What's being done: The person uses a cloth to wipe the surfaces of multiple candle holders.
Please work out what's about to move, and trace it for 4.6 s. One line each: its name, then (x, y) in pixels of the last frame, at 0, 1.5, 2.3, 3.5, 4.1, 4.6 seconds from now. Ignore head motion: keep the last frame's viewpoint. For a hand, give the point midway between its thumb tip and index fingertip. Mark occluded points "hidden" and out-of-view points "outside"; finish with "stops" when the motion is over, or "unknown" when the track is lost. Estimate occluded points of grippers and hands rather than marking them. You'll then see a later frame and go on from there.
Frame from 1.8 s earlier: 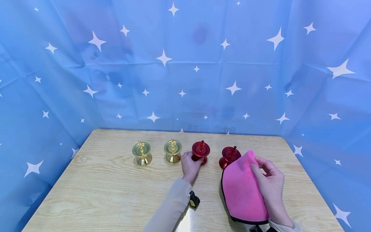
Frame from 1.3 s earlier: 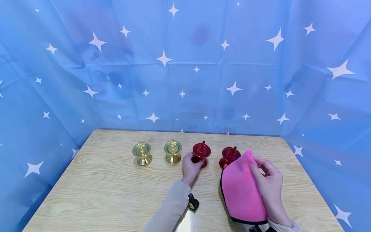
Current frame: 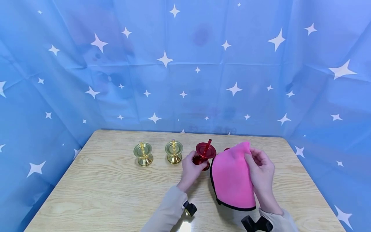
pink cloth with black trim: (232, 177) (222, 169) (214, 164) (214, 168) (216, 165) (217, 168)
right hand: (251, 152) (230, 148) (228, 151) (227, 151) (234, 149) (232, 154)

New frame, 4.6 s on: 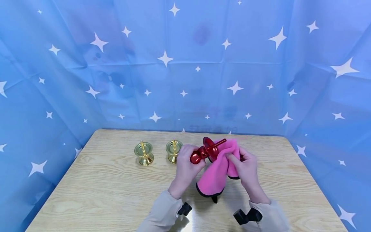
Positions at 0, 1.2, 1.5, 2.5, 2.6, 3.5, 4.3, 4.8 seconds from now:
pink cloth with black trim: (218, 168) (220, 178) (223, 173) (219, 180) (219, 180) (226, 172) (214, 179) (220, 182)
left hand: (206, 155) (206, 153) (208, 155) (206, 154) (206, 153) (207, 155) (208, 151) (214, 154)
right hand: (233, 153) (225, 153) (229, 148) (227, 151) (226, 152) (228, 147) (225, 151) (224, 152)

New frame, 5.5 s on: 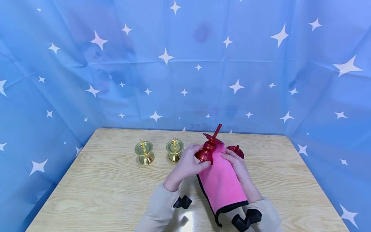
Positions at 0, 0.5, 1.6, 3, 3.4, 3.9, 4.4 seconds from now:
pink cloth with black trim: (221, 180) (222, 182) (223, 180) (215, 181) (215, 180) (214, 178) (215, 175)
red candle holder: (209, 146) (213, 147) (217, 143) (206, 138) (207, 138) (209, 140) (210, 142)
left hand: (213, 155) (216, 155) (213, 152) (203, 146) (203, 146) (204, 148) (205, 149)
right hand: (225, 151) (228, 152) (232, 148) (220, 152) (221, 151) (222, 151) (221, 143)

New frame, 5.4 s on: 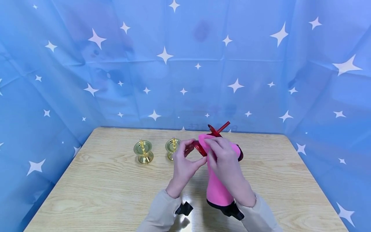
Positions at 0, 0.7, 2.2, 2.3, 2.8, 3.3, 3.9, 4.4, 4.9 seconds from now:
pink cloth with black trim: (217, 181) (215, 179) (213, 175) (212, 174) (213, 174) (213, 175) (213, 176) (215, 176) (223, 179)
red candle holder: (210, 135) (204, 136) (203, 139) (202, 139) (203, 139) (202, 142) stops
right hand: (211, 144) (217, 149) (219, 144) (219, 145) (220, 145) (219, 146) (219, 146) (222, 146) (231, 151)

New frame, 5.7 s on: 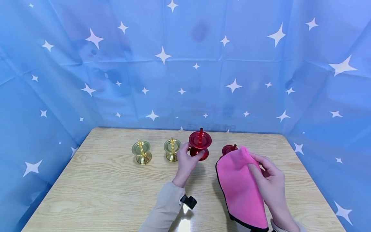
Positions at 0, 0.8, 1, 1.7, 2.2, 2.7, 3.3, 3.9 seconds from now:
pink cloth with black trim: (241, 189) (248, 192) (248, 192) (248, 192) (248, 192) (246, 191) (244, 190) (241, 190)
red candle holder: (200, 145) (202, 148) (204, 149) (204, 152) stops
left hand: (206, 148) (208, 152) (209, 153) (208, 155) (209, 156) (208, 156) (198, 161) (180, 160)
right hand: (254, 159) (265, 165) (264, 164) (263, 165) (263, 164) (262, 163) (259, 162) (256, 162)

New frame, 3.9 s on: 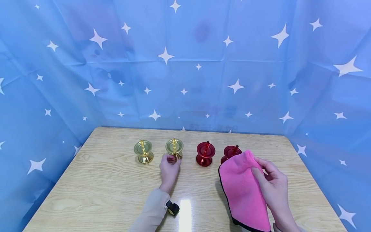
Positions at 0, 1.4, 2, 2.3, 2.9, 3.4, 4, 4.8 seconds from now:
pink cloth with black trim: (242, 191) (242, 190) (241, 190) (239, 189) (236, 186) (233, 182) (225, 173) (219, 170)
gold candle holder: (174, 149) (174, 149) (175, 150) (176, 149) (178, 149) (180, 149) (186, 150) (199, 155)
left hand: (182, 160) (179, 154) (180, 154) (181, 154) (183, 153) (185, 155) (190, 155) (201, 160)
right hand: (258, 163) (256, 162) (255, 162) (254, 161) (251, 159) (248, 156) (243, 148) (233, 145)

